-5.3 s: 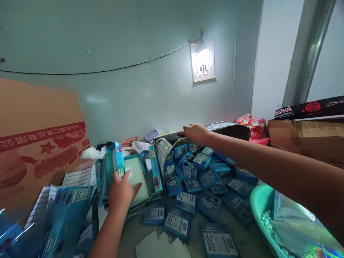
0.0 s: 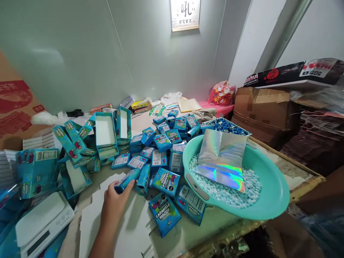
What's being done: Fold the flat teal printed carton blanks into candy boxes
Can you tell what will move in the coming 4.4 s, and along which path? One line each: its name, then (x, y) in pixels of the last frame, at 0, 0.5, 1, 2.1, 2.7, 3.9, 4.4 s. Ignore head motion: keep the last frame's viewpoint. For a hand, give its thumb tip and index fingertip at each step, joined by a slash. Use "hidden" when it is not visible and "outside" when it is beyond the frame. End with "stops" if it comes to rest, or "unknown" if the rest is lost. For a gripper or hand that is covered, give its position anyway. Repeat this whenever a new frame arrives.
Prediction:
small blue candy box: (128, 181) (152, 166) stops
teal printed carton blank: (121, 219) (121, 219) (120, 222) (85, 243) (82, 245) outside (106, 234)
left hand: (131, 180)/(119, 180) (157, 170)/(137, 165) outside/(140, 228) unknown

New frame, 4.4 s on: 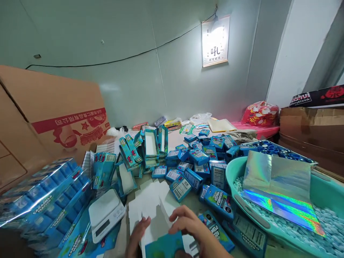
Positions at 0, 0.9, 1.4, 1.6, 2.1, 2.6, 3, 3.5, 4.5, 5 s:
teal printed carton blank: (160, 233) (165, 237) (166, 254) (152, 234) (151, 236) outside (161, 241) (161, 242) (164, 243) (159, 242)
right hand: outside/(170, 239) outside outside outside outside outside outside outside outside outside/(162, 211)

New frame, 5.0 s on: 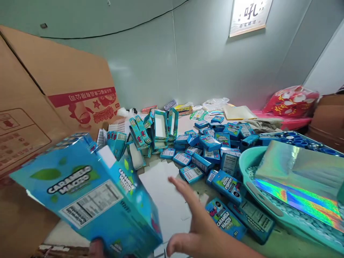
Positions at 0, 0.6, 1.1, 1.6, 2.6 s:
teal printed carton blank: (165, 210) (160, 208) (153, 211) (155, 213) (163, 205)
right hand: (167, 250)/(172, 186) (171, 217)/(163, 207) (170, 226)/(171, 216) (171, 224)/(174, 217) (179, 191)/(165, 186)

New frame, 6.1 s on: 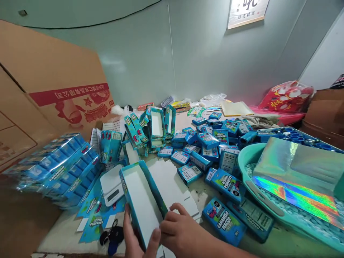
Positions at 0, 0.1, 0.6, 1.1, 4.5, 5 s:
teal printed carton blank: (142, 204) (145, 198) (122, 149) (125, 152) stops
teal printed carton blank: (171, 186) (171, 186) (171, 186) (166, 193) hidden outside
right hand: (157, 240)/(160, 238) (164, 229)/(160, 226) unknown

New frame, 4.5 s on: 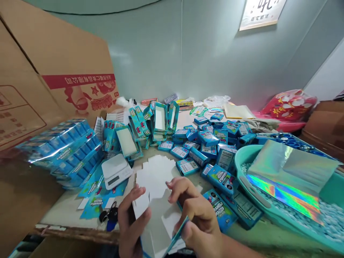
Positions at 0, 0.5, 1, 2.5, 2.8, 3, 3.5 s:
teal printed carton blank: (161, 222) (162, 222) (175, 241) (170, 232) (150, 217) (151, 227) (172, 214)
right hand: (182, 234)/(183, 233) (186, 215)/(191, 190) (196, 238)/(191, 220) outside outside outside (159, 246)/(157, 255)

